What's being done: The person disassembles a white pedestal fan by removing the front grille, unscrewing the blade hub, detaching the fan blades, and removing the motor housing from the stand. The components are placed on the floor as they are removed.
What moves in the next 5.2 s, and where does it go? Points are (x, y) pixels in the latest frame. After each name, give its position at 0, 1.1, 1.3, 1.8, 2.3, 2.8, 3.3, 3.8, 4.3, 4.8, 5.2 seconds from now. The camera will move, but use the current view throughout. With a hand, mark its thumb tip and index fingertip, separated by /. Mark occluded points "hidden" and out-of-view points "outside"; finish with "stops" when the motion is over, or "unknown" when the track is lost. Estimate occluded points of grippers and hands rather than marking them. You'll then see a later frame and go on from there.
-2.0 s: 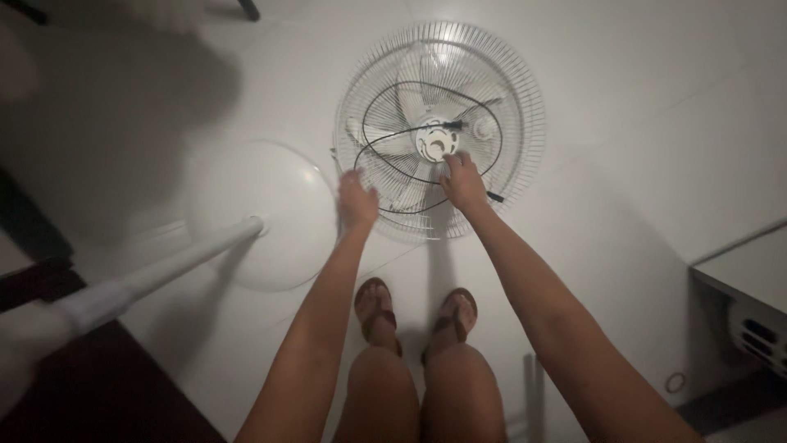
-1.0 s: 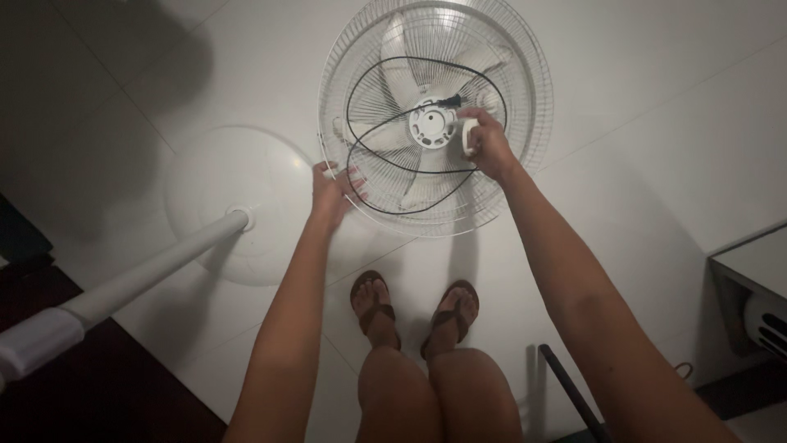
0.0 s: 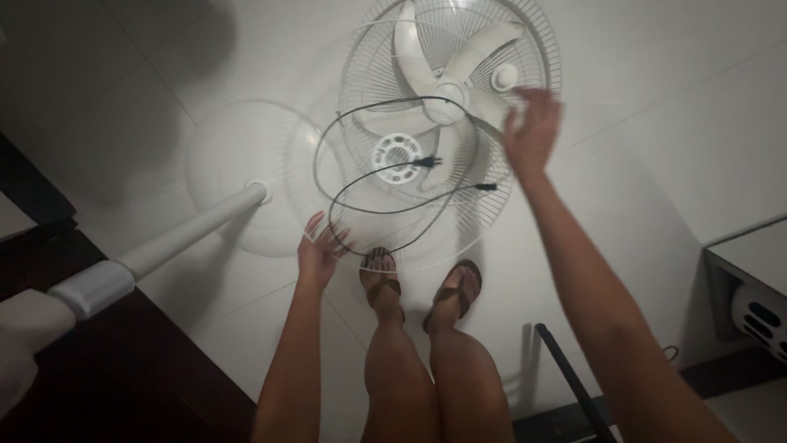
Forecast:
white wire rear fan grille: (397, 158) (341, 161) (355, 148) (417, 123) (418, 128) (395, 129) (365, 151) (312, 200) (319, 223) (344, 265) outside
black power cord: (393, 172) (344, 171) (356, 158) (413, 136) (411, 149) (398, 152) (518, 121) (584, 69) (494, 74) (401, 64) (401, 64)
white plastic lock nut ring: (516, 119) (543, 107) (549, 105) (479, 140) (438, 145) (431, 183) hidden hidden hidden hidden hidden
left hand: (321, 228)/(319, 214) (313, 272)/(296, 237) (310, 243)/(302, 224) (350, 223)/(339, 187) (347, 233)/(333, 197) (343, 241)/(325, 204) (319, 247)/(298, 218) (272, 308)/(239, 275) (269, 339)/(241, 301) outside/(106, 423) unknown
right hand: (511, 113)/(514, 94) (464, 113)/(468, 85) (531, 107)/(537, 90) (466, 127)/(461, 101) (419, 162)/(420, 148) (413, 202)/(407, 190) (521, 135)/(525, 131) (555, 96)/(552, 100) (492, 128)/(511, 109) (522, 174)/(524, 149) (463, 260)/(425, 166)

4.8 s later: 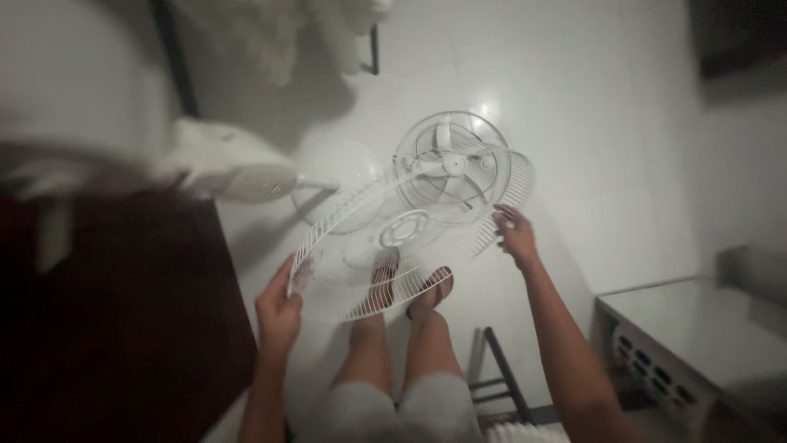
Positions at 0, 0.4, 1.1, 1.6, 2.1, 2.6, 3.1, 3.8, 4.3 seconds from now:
white wire rear fan grille: (405, 229) (307, 178) outside outside outside outside outside outside outside
left hand: (294, 297)/(290, 255) (95, 253)/(83, 197) outside outside outside outside outside (18, 45)/outside outside
right hand: (495, 215)/(498, 207) (484, 174)/(475, 169) (451, 43)/(447, 52) outside outside outside outside outside outside

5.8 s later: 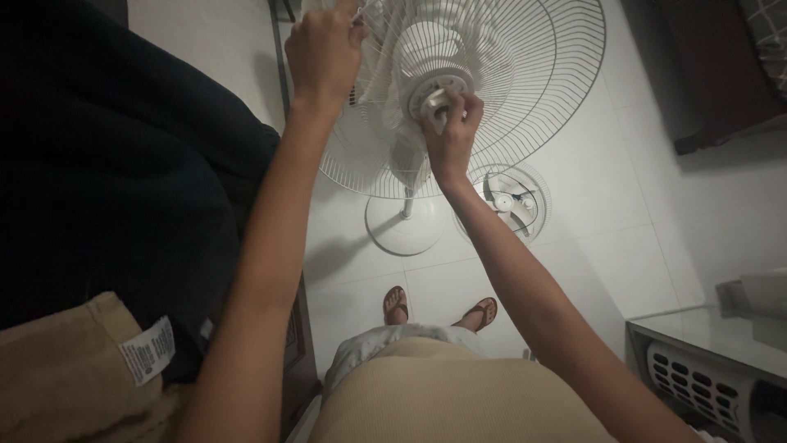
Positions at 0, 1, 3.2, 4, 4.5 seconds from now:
white wire rear fan grille: (439, 98) (438, 98) (432, 117) (462, 138) (440, 104)
left hand: (363, 25)/(357, 7) (367, 23)/(356, 13) (372, 48)/(380, 41) (340, 206)/(321, 148) (317, 84)/(322, 73)
right hand: (422, 117)/(447, 90) (422, 102)/(455, 97) (520, 13)/(533, 10) (632, 88)/(644, 99) (567, 110)/(561, 128)

